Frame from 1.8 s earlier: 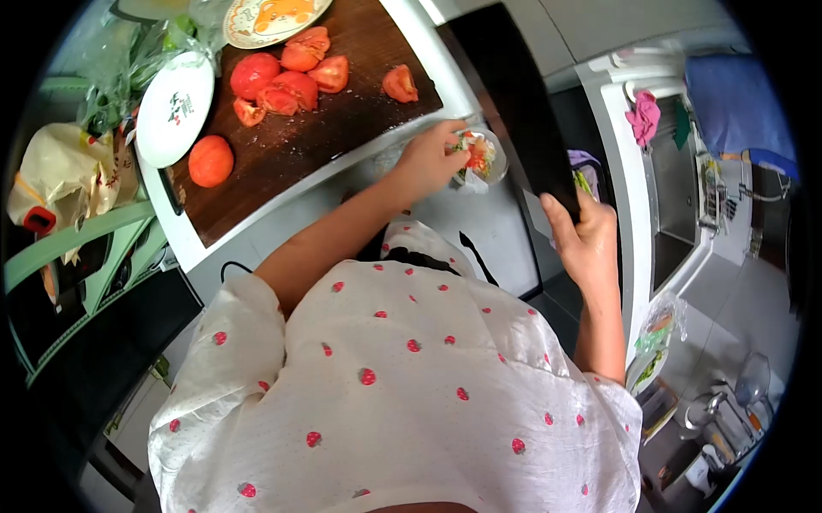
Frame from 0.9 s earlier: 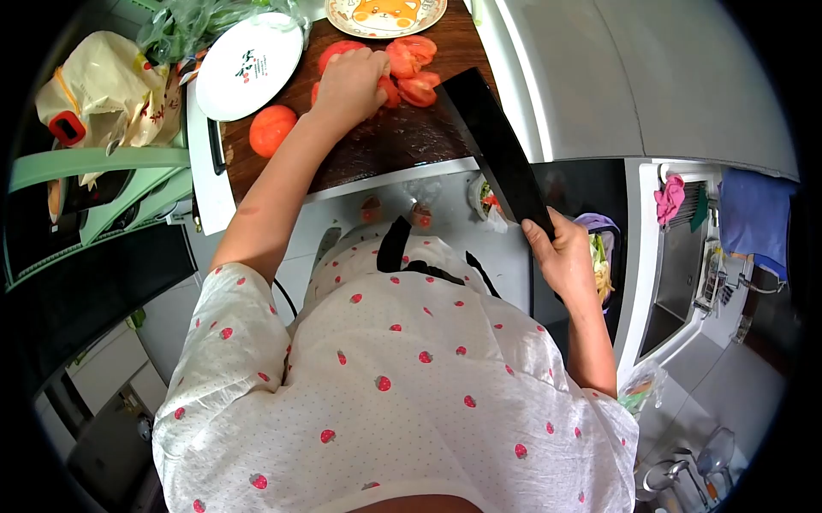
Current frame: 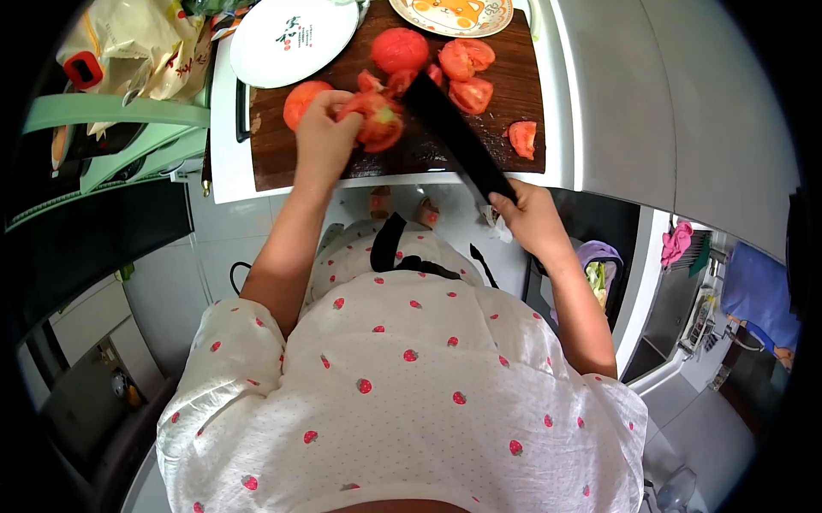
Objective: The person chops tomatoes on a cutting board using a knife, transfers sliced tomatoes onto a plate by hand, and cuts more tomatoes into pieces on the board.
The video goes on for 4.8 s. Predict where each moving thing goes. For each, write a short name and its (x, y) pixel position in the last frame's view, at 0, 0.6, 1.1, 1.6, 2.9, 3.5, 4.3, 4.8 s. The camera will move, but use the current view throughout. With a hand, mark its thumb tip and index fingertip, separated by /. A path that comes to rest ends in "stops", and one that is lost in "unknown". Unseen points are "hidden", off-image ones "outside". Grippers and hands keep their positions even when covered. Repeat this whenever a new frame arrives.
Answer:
black cleaver knife: (465, 147) (480, 160) (468, 163) (473, 172) (484, 161) (468, 169) (473, 170) (461, 150)
cut tomato half: (372, 121) (398, 116) (403, 113) (406, 112) (404, 116) (410, 117) (400, 128) (401, 124)
left hand: (356, 113)/(354, 100) (394, 119)/(374, 101) (393, 115)/(379, 104) (390, 111)/(382, 98) (391, 116)/(387, 103) (391, 113)/(384, 105) (390, 126)/(382, 116) (390, 125)/(383, 119)
right hand: (490, 197)/(491, 193) (514, 214)/(519, 208) (512, 212)/(516, 203) (510, 215)/(516, 209) (517, 216)/(527, 212) (507, 216)/(513, 211) (504, 218)/(508, 210) (523, 204)/(522, 192)

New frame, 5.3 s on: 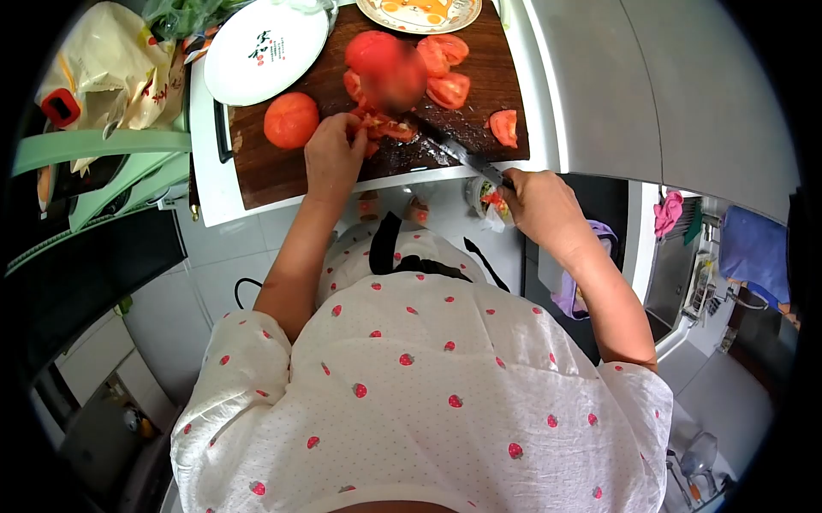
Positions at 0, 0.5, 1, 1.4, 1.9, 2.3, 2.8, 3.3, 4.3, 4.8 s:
black cleaver knife: (462, 154) (481, 145) (530, 158) (524, 180) (551, 212) (604, 285) (512, 213) (408, 159) (396, 142) (385, 151)
round orange-red tomato: (292, 121) (292, 121) (292, 121) (292, 121) (292, 121) (292, 121) (292, 121) (291, 117) (330, 126) (326, 128)
left hand: (361, 131)/(355, 126) (355, 133)/(349, 125) (427, 106)/(428, 99) (424, 113)/(428, 100) (437, 159)/(446, 151) (551, 199)/(557, 179) (346, 154)/(352, 139) (306, 130)/(269, 99) (320, 149)/(311, 102) (319, 149)/(301, 119)
right hand: (509, 194)/(512, 191) (504, 188)/(512, 192) (546, 218)/(552, 219) (535, 235)/(540, 237) (563, 268)/(565, 265) (601, 332)/(605, 334) (547, 263)/(549, 254) (447, 201)/(454, 199) (416, 195)/(428, 196) (419, 207)/(430, 202)

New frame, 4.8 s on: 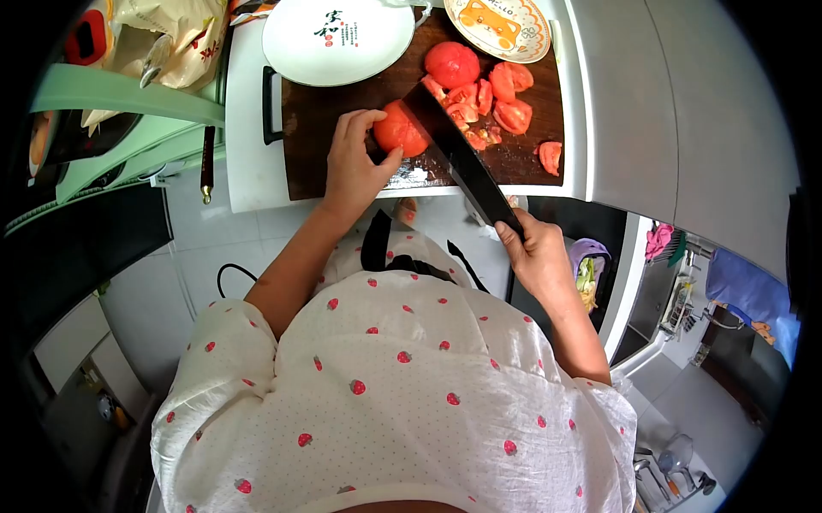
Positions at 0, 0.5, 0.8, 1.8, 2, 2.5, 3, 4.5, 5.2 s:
black cleaver knife: (469, 167) (431, 145) (436, 146) (443, 163) (444, 166) (424, 157) (418, 155) stops
round orange-red tomato: (402, 130) (403, 126) (404, 128) (368, 130) (367, 129) (348, 122) (348, 127) (345, 131) (347, 141)
left hand: (392, 150)/(382, 116) (393, 148)/(378, 119) (412, 145)/(389, 108) (365, 138)/(350, 122) (364, 135)/(347, 124) (342, 128)/(328, 119) (341, 138)/(328, 127) (341, 142)/(330, 130) (343, 156)/(334, 145)
right hand: (499, 225)/(503, 221) (465, 198)/(470, 189) (461, 196)/(466, 191) (484, 213)/(487, 206) (489, 219)/(491, 211) (464, 205)/(469, 200) (461, 199)/(467, 197) (464, 207)/(470, 203) (458, 206)/(467, 204)

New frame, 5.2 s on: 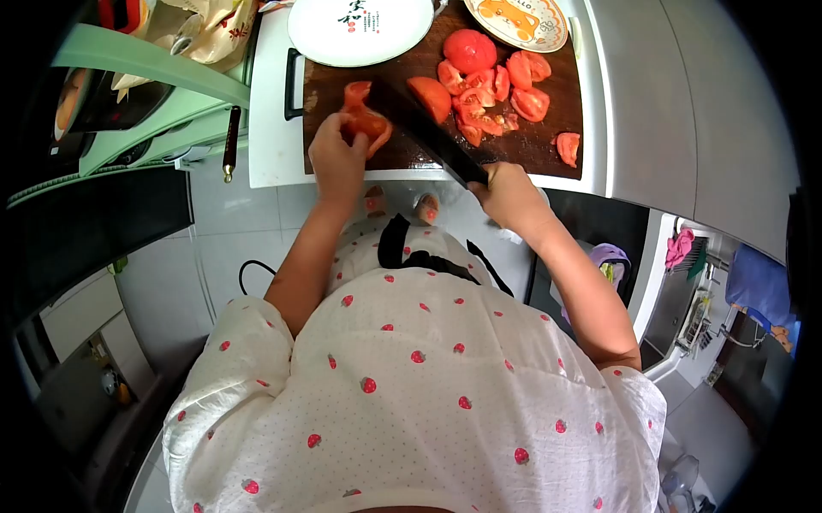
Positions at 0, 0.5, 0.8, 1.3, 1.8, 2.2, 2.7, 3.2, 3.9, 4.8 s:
black cleaver knife: (433, 139) (439, 136) (424, 137) (459, 142) (496, 147) (593, 169) (630, 212) (535, 145) (486, 146) (468, 131)
round orange-red tomato: (365, 121) (358, 114) (365, 117) (352, 103) (344, 104) stops
orange-red tomato half: (432, 99) (432, 99) (432, 99) (432, 99) (432, 99) (432, 99) (432, 99) (429, 107) (414, 102) (414, 85)
small tomato core scrap: hidden hidden hidden (392, 87) (438, 134) (474, 175) hidden hidden hidden hidden
left hand: (360, 134)/(351, 123) (344, 126)/(340, 112) (349, 128)/(345, 114) (331, 109)/(335, 88) (395, 93)/(403, 81) (470, 173)/(469, 172) (507, 143)/(545, 135) (424, 119)/(402, 108) (411, 127)/(403, 111) (401, 117)/(405, 108)
right hand: (472, 188)/(481, 187) (476, 195)/(480, 188) (461, 185)/(467, 186) (486, 195)/(496, 195) (518, 210)/(522, 214) (597, 238)/(598, 237) (623, 268)/(622, 272) (557, 208)/(560, 208) (522, 206)/(526, 200) (509, 185)/(510, 180)

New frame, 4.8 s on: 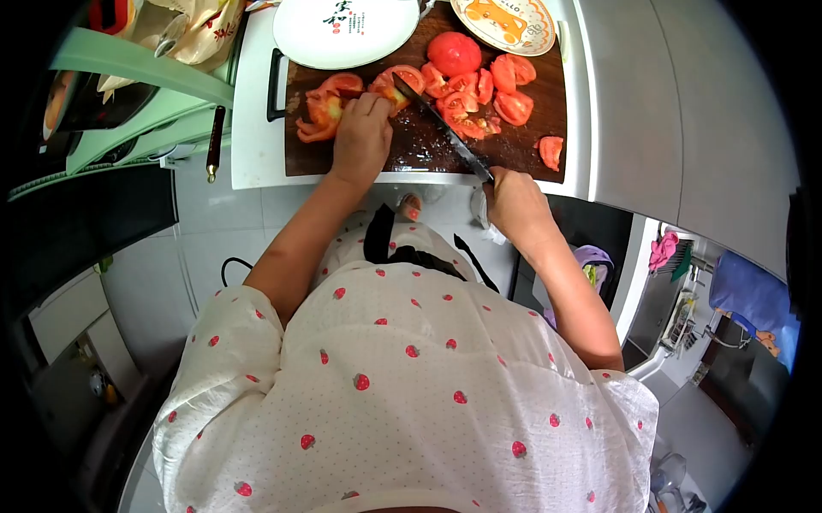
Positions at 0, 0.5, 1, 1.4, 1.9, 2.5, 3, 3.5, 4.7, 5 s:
black cleaver knife: (450, 135) (462, 154) (445, 142) (458, 141) (436, 139) (461, 128) (448, 124) (442, 145) (423, 150) (438, 148)
orange-red tomato half: (397, 88) (396, 103) (395, 99) (396, 116) (403, 114) (394, 117) (398, 115) (400, 113) stops
left hand: (383, 120)/(387, 111) (392, 139)/(398, 126) (384, 134)/(388, 119) (379, 144)/(384, 133) (382, 142)/(387, 132) (375, 141)/(379, 131) (376, 142)/(381, 132) (378, 142)/(384, 131) stops
right hand: (490, 189)/(491, 184) (493, 212)/(495, 206) (484, 197)/(488, 197) (492, 203)/(495, 194) (494, 196)/(489, 189) (493, 186)/(496, 178) (477, 180)/(476, 177) (481, 199)/(483, 195) (472, 199)/(462, 184) (478, 205)/(469, 187)

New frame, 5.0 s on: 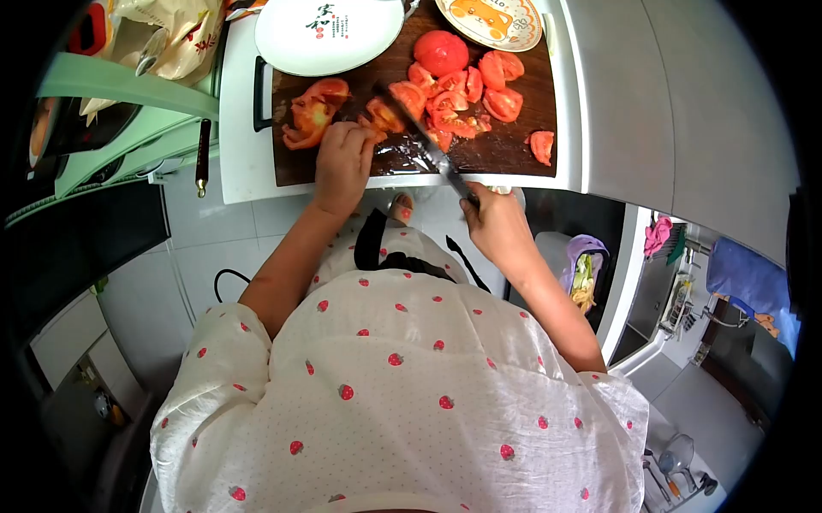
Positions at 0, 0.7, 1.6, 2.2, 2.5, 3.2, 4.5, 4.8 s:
black cleaver knife: (430, 150) (455, 148) (422, 162) (405, 72) (429, 104) (415, 142) (391, 147) (379, 138)
round orange-red tomato: (313, 113) (313, 113) (313, 113) (313, 113) (317, 110) (355, 118) (340, 115) (335, 116)
orange-red tomato half: (390, 112) (398, 107) (409, 108) (327, 24) (315, 24) stops
left hand: (370, 141)/(369, 134) (384, 117)/(378, 82) (421, 120)/(415, 84) outside (321, 125)/(300, 105) (344, 141)/(339, 116) (341, 139)/(339, 134) (335, 142)/(334, 133)
right hand: (474, 205)/(463, 188) (475, 209)/(480, 196) (413, 198)/(423, 209) (402, 113)/(417, 121) (432, 158)/(443, 166) (456, 196)/(457, 178) (454, 195)/(443, 178) (450, 192)/(442, 181)

